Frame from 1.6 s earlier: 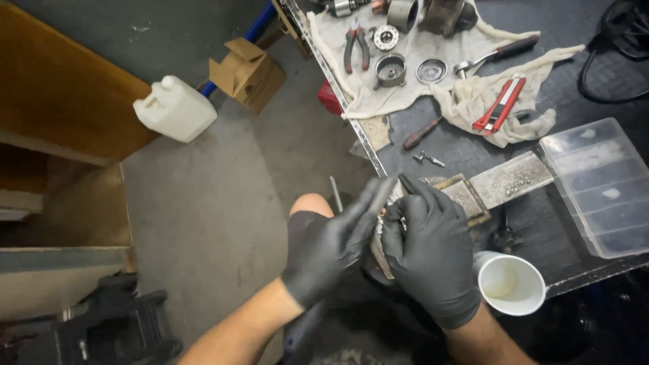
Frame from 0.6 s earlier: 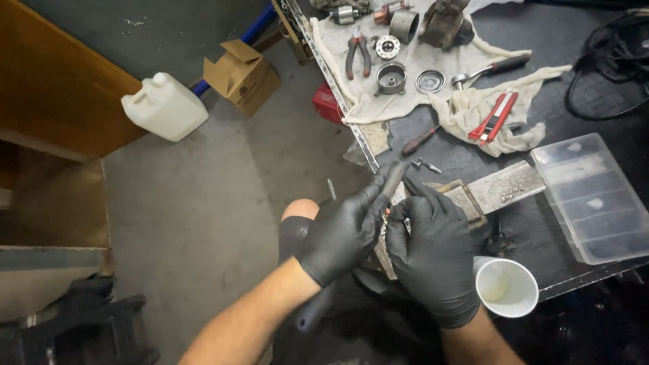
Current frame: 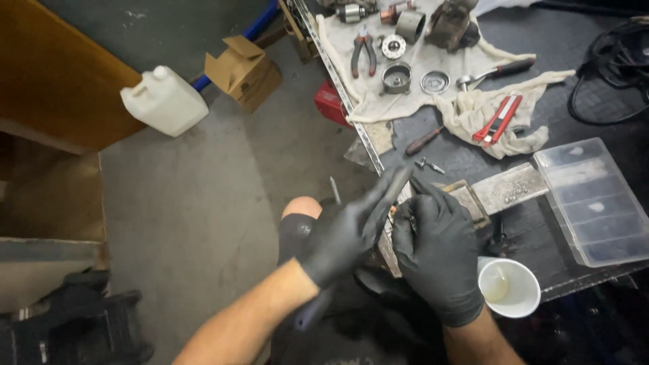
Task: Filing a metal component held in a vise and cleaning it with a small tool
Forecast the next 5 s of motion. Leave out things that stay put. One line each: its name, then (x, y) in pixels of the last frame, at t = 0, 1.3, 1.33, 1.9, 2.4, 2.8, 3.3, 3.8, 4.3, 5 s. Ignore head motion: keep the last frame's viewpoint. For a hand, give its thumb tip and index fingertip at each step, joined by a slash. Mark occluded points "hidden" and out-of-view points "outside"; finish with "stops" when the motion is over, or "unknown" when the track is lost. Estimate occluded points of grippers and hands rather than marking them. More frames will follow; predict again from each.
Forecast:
flat metal file with blue-gray handle: (360, 239) (360, 235) (362, 232) (303, 262) (323, 241) (335, 239) (325, 259) (328, 253) (327, 241) (347, 252)
left hand: (385, 215)/(395, 170) (385, 207)/(387, 164) (387, 201)/(388, 159) (325, 220)/(331, 187) (353, 230)/(354, 201) (356, 229)/(380, 189) (347, 233)/(369, 222) (342, 219)/(364, 215) (349, 229)/(365, 196) (365, 228)/(378, 186)
right hand: (401, 213)/(412, 208) (401, 209)/(410, 210) (401, 207)/(408, 211) (399, 210)/(411, 211) (403, 215)/(411, 205) (400, 215)/(410, 199) (400, 213)/(406, 193) (404, 212)/(395, 190) (398, 204)/(402, 200) (400, 203)/(406, 205)

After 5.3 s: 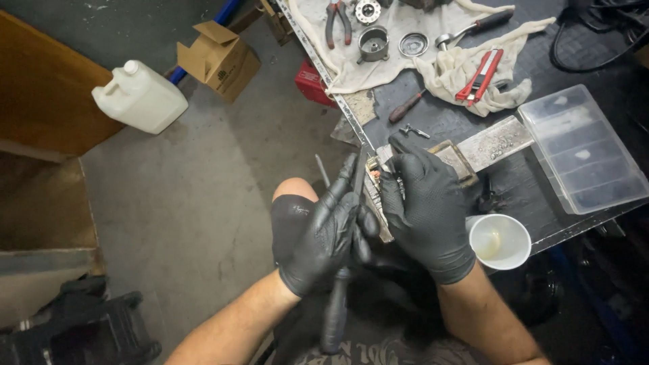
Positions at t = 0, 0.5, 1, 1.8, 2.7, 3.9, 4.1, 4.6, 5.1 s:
flat metal file with blue-gray handle: (348, 243) (376, 251) (379, 241) (399, 245) (390, 227) (406, 235) (389, 219) (399, 227) (390, 237)
left hand: (352, 201)/(353, 170) (368, 199)/(355, 161) (367, 190)/(360, 152) (359, 135)/(362, 156) (353, 148)/(361, 150) (372, 140)/(355, 156) (366, 125)/(355, 146) stops
right hand: (385, 168)/(393, 170) (398, 291)/(404, 243) (371, 307)/(374, 291) (397, 277)/(410, 260) (392, 255)/(395, 236) (398, 268)/(402, 247) (390, 251)/(395, 233) (399, 254)/(400, 235) (391, 254)/(394, 237)

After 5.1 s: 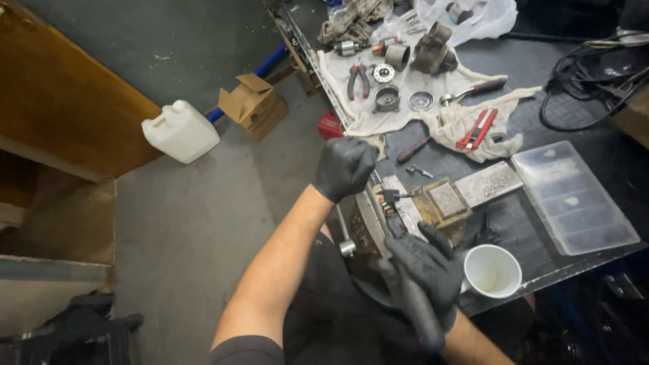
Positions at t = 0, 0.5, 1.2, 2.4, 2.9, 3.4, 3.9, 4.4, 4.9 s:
flat metal file with blue-gray handle: (387, 244) (387, 233) (391, 240) (384, 225) (389, 235) (381, 222) (362, 256) (318, 246) (314, 211)
left hand: (371, 149)/(361, 167) (372, 150)/(364, 162) (370, 149)/(361, 160) (364, 143)/(353, 160) (365, 145)/(354, 166) (362, 138)/(352, 160) (343, 149)/(352, 161) (304, 204)/(320, 217) (352, 198)/(333, 200)
right hand: (387, 257)/(390, 241) (384, 257)/(388, 237) (385, 266)/(391, 239) (379, 248)/(385, 225) (382, 254)/(389, 234) (379, 241)/(384, 220) (349, 272)/(357, 252) (346, 270)/(325, 234) (405, 196)/(397, 180)

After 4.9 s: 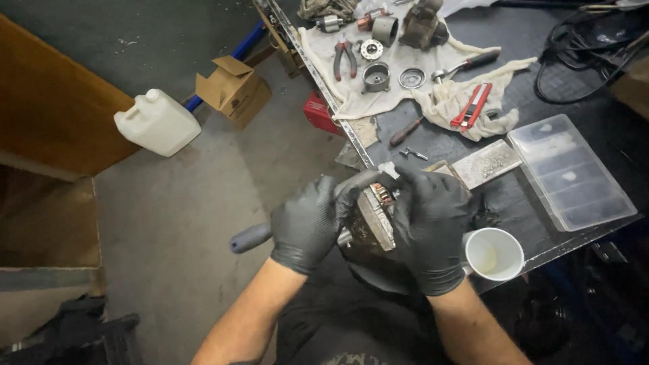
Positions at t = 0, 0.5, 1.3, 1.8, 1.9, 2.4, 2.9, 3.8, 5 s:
flat metal file with blue-gray handle: (309, 209) (308, 207) (334, 153) (332, 139) (341, 161) (339, 156) (334, 139) (333, 142) (348, 159)
left hand: (349, 193)/(328, 196) (342, 189)/(325, 200) (363, 163)/(356, 163) (358, 157)/(348, 159) (359, 162)/(351, 166) (355, 158)/(348, 161) (359, 154)/(350, 160) (367, 158)/(346, 165) (367, 165)/(360, 165)
right hand: (404, 189)/(394, 172) (399, 179)/(382, 161) (402, 192)/(391, 174) (399, 192)/(390, 172) (399, 190)/(390, 172) (397, 188)/(389, 171) (395, 189)/(388, 173) (395, 187)/(389, 172) (390, 187)/(386, 174)

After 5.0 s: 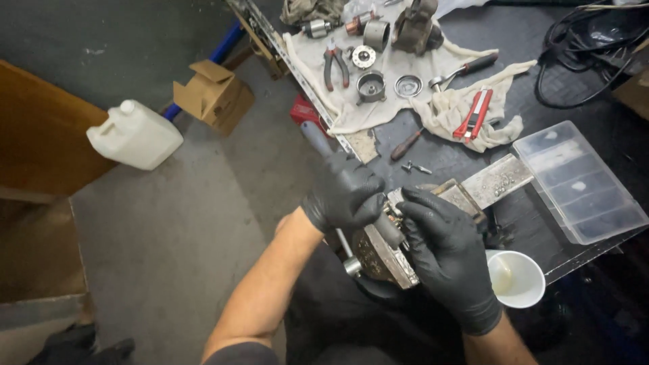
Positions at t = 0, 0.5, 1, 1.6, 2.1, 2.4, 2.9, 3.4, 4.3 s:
flat metal file with blue-gray handle: (353, 186) (351, 185) (340, 167) (349, 183) (336, 164) (349, 182) (342, 171) (306, 181) (334, 209)
left hand: (374, 192)/(366, 191) (370, 192)/(363, 193) (371, 189)/(365, 190) (374, 195)/(365, 196) (367, 185)/(354, 192) (368, 185)/(361, 190) (369, 186)/(356, 191) (321, 169)/(316, 185) (359, 212)/(365, 201)
right hand: (406, 222)/(398, 206) (404, 222)/(397, 205) (406, 225)/(398, 207) (405, 227)/(398, 208) (404, 222)/(397, 207) (404, 225)/(396, 208) (402, 225)/(396, 208) (404, 223)/(398, 203) (374, 234)/(377, 223)

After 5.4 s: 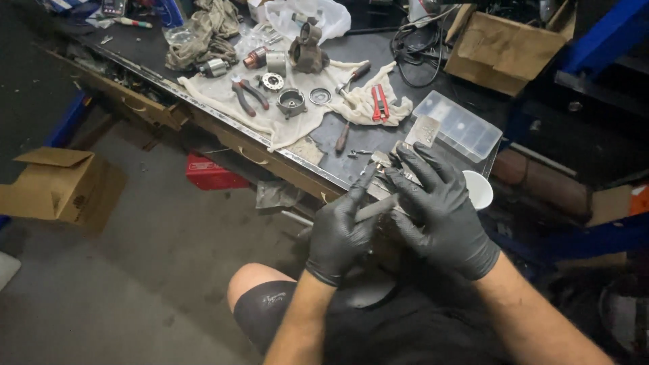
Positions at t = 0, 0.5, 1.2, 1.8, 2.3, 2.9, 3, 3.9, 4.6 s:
flat metal file with blue-gray handle: (357, 216) (319, 216) (322, 227) (348, 223) (347, 237) (355, 220) (359, 221) (359, 215) (351, 223)
left hand: (378, 208)/(375, 167) (337, 205)/(335, 190) (357, 202)/(353, 155) (367, 210)/(365, 154) (364, 216)/(360, 174) (375, 204)/(369, 162) (378, 204)/(374, 159) (367, 201)/(370, 150) (366, 213)/(363, 160)
right hand: (389, 212)/(383, 174) (385, 203)/(374, 164) (382, 181)/(387, 160) (385, 182)/(396, 166) stops

